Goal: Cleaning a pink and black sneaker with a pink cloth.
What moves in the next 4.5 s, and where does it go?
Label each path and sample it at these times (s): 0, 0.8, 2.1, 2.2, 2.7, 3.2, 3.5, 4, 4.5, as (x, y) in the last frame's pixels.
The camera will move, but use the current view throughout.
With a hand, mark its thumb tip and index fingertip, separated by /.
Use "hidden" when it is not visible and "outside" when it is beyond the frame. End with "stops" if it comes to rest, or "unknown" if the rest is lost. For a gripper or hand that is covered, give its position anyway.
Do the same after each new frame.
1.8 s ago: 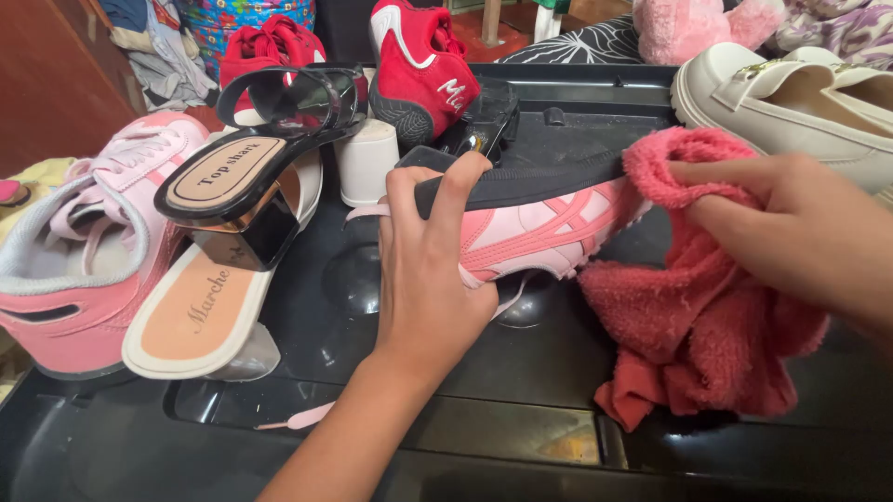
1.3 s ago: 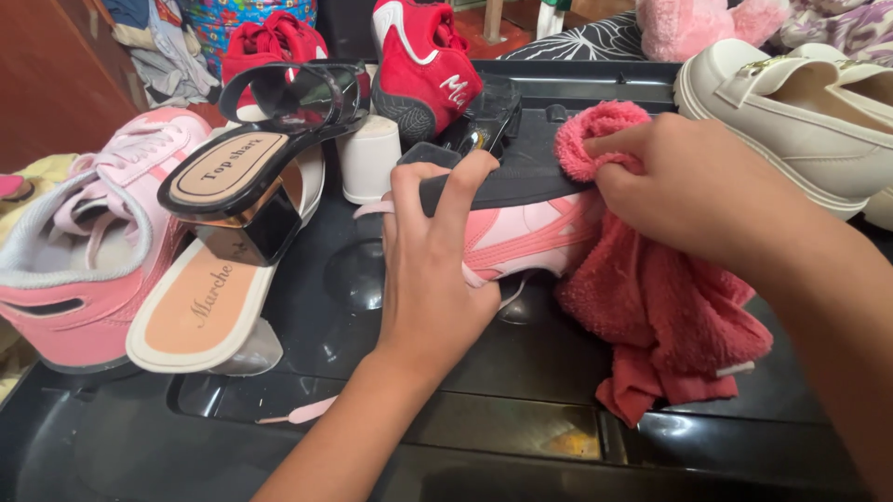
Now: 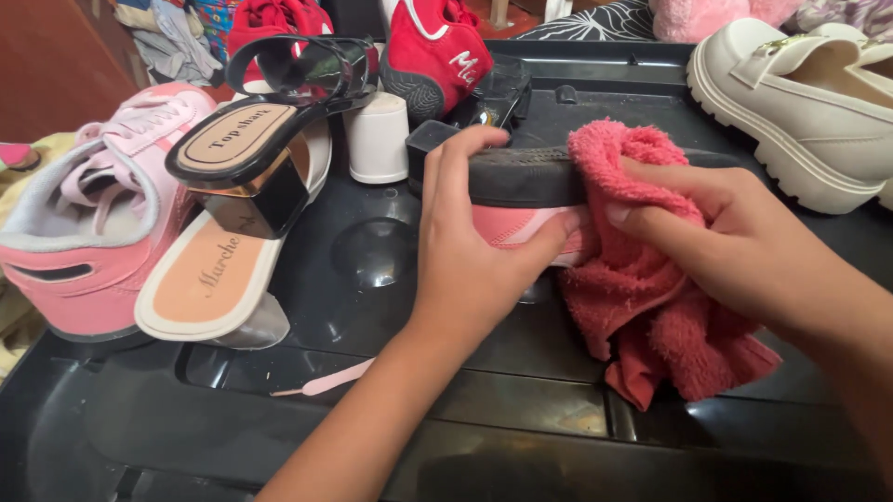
pink sneaker with black sole: (547, 198) (524, 194) (504, 197) (504, 193) (510, 193) (610, 173) (654, 165) (618, 165) (627, 158)
pink terry cloth: (649, 272) (596, 243) (584, 258) (580, 264) (576, 262) (549, 215) (564, 306) (554, 327) (571, 300)
left hand: (569, 217)/(497, 141) (542, 213)/(474, 150) (538, 210)/(468, 149) (542, 209)/(467, 148) (532, 204)/(466, 150) (521, 210)/(447, 130) (522, 201)/(461, 145) (522, 195)/(458, 143) (514, 208)/(453, 152)
right hand: (625, 217)/(593, 208) (578, 222)/(555, 170) (566, 199)/(540, 158) (560, 202)/(537, 158) (581, 257)/(560, 209) (533, 229)/(515, 178) (510, 190)/(486, 156) (507, 227)/(477, 201) (554, 221)/(519, 181)

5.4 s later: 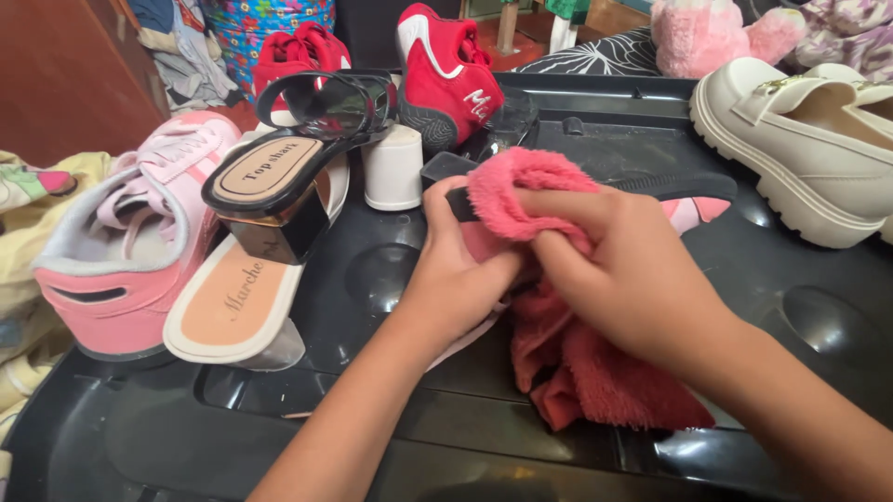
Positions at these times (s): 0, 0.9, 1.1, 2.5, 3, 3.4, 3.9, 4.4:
pink sneaker with black sole: (628, 187) (632, 190) (626, 190) (650, 189) (573, 194) (536, 190) (548, 189) (560, 190)
pink terry cloth: (569, 314) (583, 359) (580, 358) (580, 335) (693, 298) (618, 304) (633, 301) (649, 294)
left hand: (529, 245)/(481, 183) (524, 240)/(465, 180) (525, 246)/(452, 180) (527, 259)/(481, 180) (545, 255)/(496, 160) (572, 226)/(479, 160) (572, 237)/(489, 152) (568, 241)/(499, 157)
right hand: (546, 239)/(525, 199) (512, 260)/(496, 249) (507, 257)/(481, 235) (552, 257)/(521, 220) (747, 208)/(747, 178) (611, 249)/(600, 191) (617, 215)/(602, 171) (656, 188)/(651, 155)

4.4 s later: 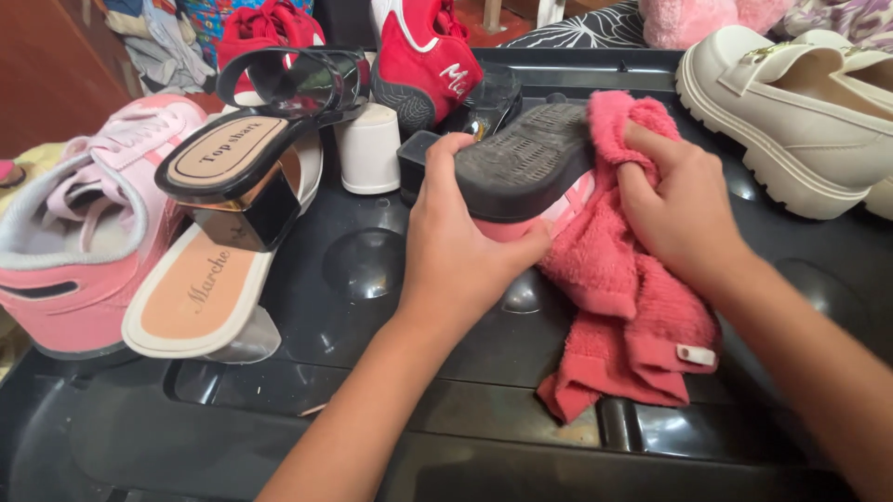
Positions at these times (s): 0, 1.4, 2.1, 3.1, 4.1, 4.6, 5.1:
pink terry cloth: (625, 272) (600, 283) (591, 275) (619, 236) (624, 242) (631, 255) (640, 275)
left hand: (540, 221)/(466, 134) (543, 211)/(461, 138) (537, 206)/(451, 139) (527, 195)/(443, 138) (529, 203)/(445, 137) (551, 249)/(506, 144) (536, 249)/(493, 142)
right hand: (630, 164)/(624, 130) (606, 197)/(589, 156) (595, 186)/(582, 146) (629, 123)/(616, 114) (622, 142)/(627, 113) unknown

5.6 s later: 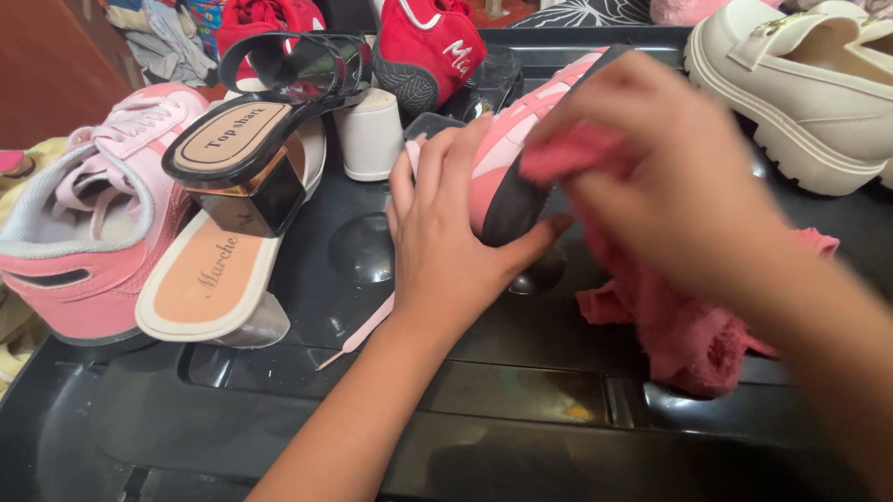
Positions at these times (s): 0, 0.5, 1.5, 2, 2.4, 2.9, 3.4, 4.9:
pink sneaker with black sole: (523, 139) (552, 137) (543, 137) (549, 130) (548, 137) (538, 125) (545, 135) (537, 132)
pink terry cloth: (670, 293) (716, 279) (702, 272) (720, 276) (699, 280) (649, 291) (629, 309) (699, 266)
left hand: (553, 228)/(486, 122) (526, 218)/(487, 120) (513, 241)/(499, 129) (552, 260)/(502, 126) (510, 243)/(505, 128) (546, 263)/(496, 128) (554, 258)/(499, 127) (517, 182)/(490, 131)
right hand: (561, 179)/(557, 121) (510, 260)/(499, 219) (518, 274)/(531, 262) (542, 195)/(563, 187) (532, 265)/(545, 252) (552, 149)/(567, 141) (552, 201)/(570, 192) (540, 208)/(560, 196)

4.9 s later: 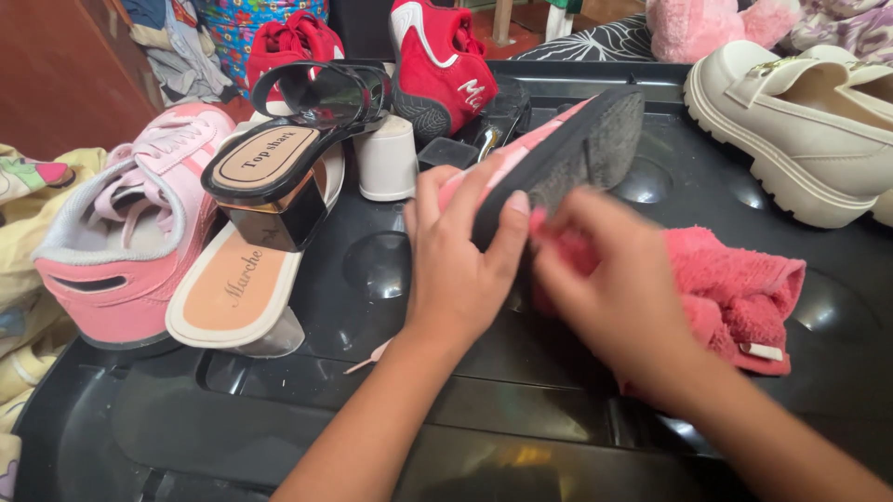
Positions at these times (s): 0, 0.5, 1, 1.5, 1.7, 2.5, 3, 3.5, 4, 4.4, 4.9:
pink terry cloth: (700, 293) (698, 292) (696, 294) (703, 292) (697, 292) (690, 298) (645, 308) (647, 303) (674, 309) (662, 313) (658, 308)
right hand: (549, 234)/(568, 223) (537, 240)/(556, 234) (545, 190)/(569, 193) (546, 218)/(566, 223) (544, 209)/(568, 212) (542, 218)/(573, 224) (560, 185)/(584, 193) (561, 163)/(590, 177) (561, 193)/(586, 203) (567, 192)/(597, 196) (565, 178)/(586, 189)

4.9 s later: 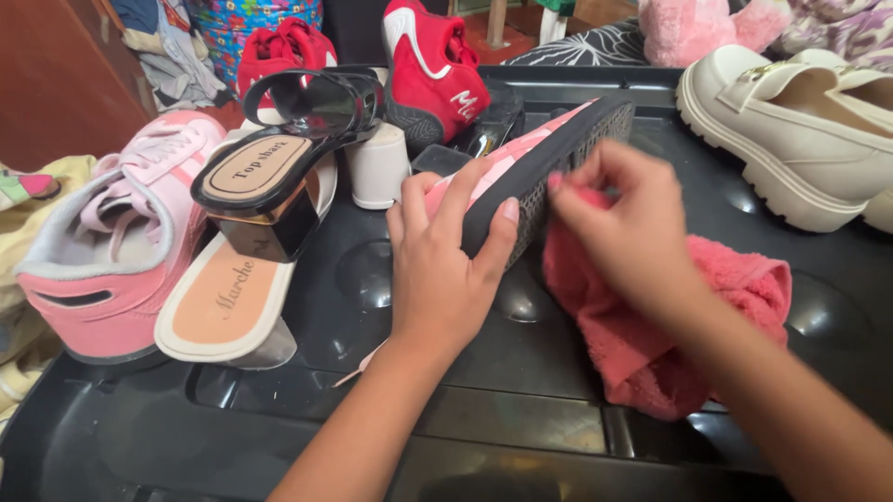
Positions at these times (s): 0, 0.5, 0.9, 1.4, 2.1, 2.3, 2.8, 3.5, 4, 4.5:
pink sneaker with black sole: (537, 165) (540, 162) (538, 163) (536, 159) (530, 185) (571, 166) (524, 238) (519, 237) (521, 248) (527, 243)
pink terry cloth: (653, 310) (652, 305) (645, 291) (646, 296) (673, 263) (670, 279) (679, 289) (663, 277) (671, 295) (675, 283)
left hand: (514, 208)/(487, 160) (516, 206)/(489, 156) (515, 206)/(489, 156) (514, 204)/(487, 157) (496, 189)/(486, 152) (574, 157)/(547, 139) (549, 148)/(499, 172) (529, 143)/(503, 191) stops
right hand: (559, 181)/(579, 192) (569, 166)/(589, 181) (578, 154)/(591, 165) (565, 157)/(577, 161) (655, 129)/(666, 107) (629, 140)/(640, 112) (625, 152)/(637, 138) (586, 137)/(603, 125) (585, 151)/(585, 134) (628, 157)/(638, 147)

